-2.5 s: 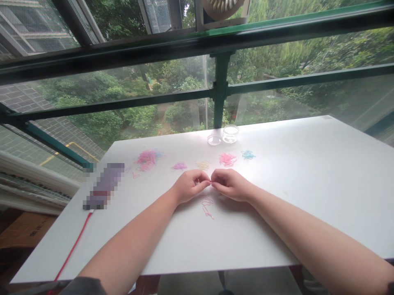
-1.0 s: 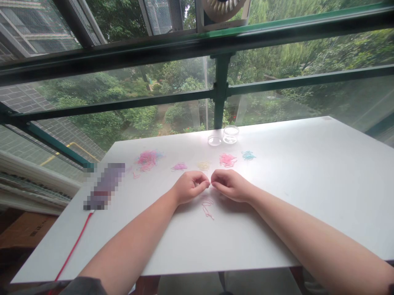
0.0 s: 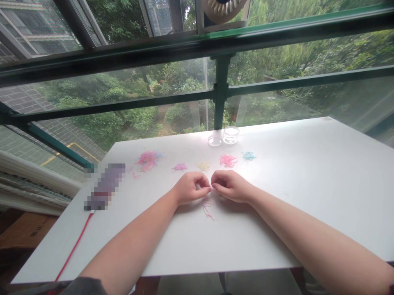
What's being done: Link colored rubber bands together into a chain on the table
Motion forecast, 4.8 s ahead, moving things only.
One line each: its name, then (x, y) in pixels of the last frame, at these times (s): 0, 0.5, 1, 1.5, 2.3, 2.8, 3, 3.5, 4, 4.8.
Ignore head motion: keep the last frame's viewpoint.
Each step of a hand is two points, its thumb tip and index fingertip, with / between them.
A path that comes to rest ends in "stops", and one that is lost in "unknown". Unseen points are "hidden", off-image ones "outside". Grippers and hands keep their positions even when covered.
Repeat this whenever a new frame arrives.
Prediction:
left hand: (209, 190)/(207, 189) (209, 190)/(204, 190) (206, 191)/(202, 192) (207, 189)/(202, 190) (205, 187)/(201, 188) (212, 186)/(212, 180) (211, 184)/(209, 186) (208, 184)/(206, 185) (206, 184)/(206, 183) (206, 186)/(206, 187)
right hand: (217, 187)/(216, 189) (217, 187)/(216, 188) (223, 178)/(222, 179) (219, 184)/(220, 185) (224, 173)/(227, 175) (217, 187)/(217, 188) stops

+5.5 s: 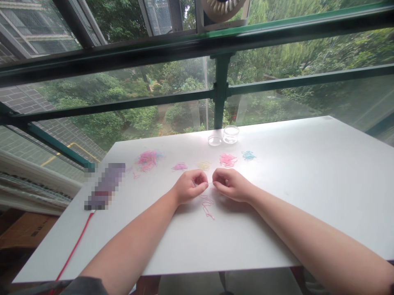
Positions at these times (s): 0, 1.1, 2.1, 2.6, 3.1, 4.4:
small pink rubber band: hidden hidden hidden hidden (231, 160) (216, 186)
left hand: (207, 185)/(205, 186) (207, 183)/(206, 187) (203, 176)/(203, 178) (203, 178)/(203, 180) (204, 178)/(203, 180) (196, 195)/(205, 190)

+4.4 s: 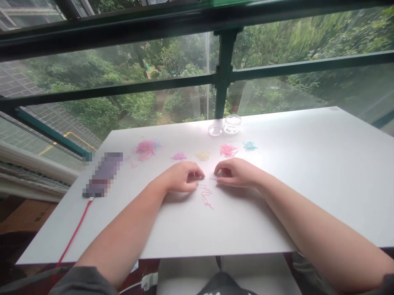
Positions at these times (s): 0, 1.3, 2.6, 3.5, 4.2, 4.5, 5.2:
small pink rubber band: (215, 176) (210, 179) (210, 178) (210, 172) (209, 170) hidden hidden
left hand: (194, 185)/(204, 180) (208, 182)/(208, 182) (206, 180)/(206, 180) (200, 182)/(196, 180) (201, 177)/(197, 177) (200, 167)/(197, 169) (201, 174)/(201, 176)
right hand: (221, 182)/(218, 177) (214, 179)/(214, 180) (217, 178)/(216, 179) (221, 169)/(223, 171) (217, 167)/(218, 170) (219, 161)/(222, 164) (239, 148)/(237, 150)

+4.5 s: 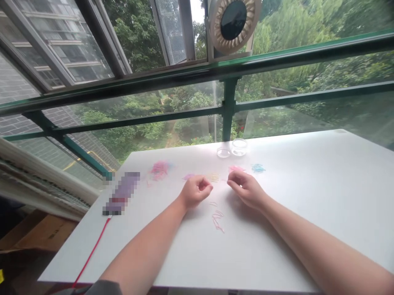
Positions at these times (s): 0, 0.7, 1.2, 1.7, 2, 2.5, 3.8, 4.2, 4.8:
small pink rubber band: hidden hidden hidden (243, 169) (243, 170) (222, 195) (219, 196) (218, 195) (218, 198)
left hand: (211, 187)/(207, 189) (212, 195)/(212, 197) (211, 195)/(211, 197) (212, 196)/(212, 198) (205, 202)/(211, 199) (212, 201)/(210, 201) (218, 200)/(216, 200) stops
right hand: (229, 183)/(232, 185) (247, 170)/(246, 172) (245, 171)/(243, 173) (246, 171)/(243, 172) (246, 170)/(244, 170) (227, 196)/(226, 197) (224, 198)/(223, 201) (224, 198)/(221, 198) (224, 200)/(224, 202)

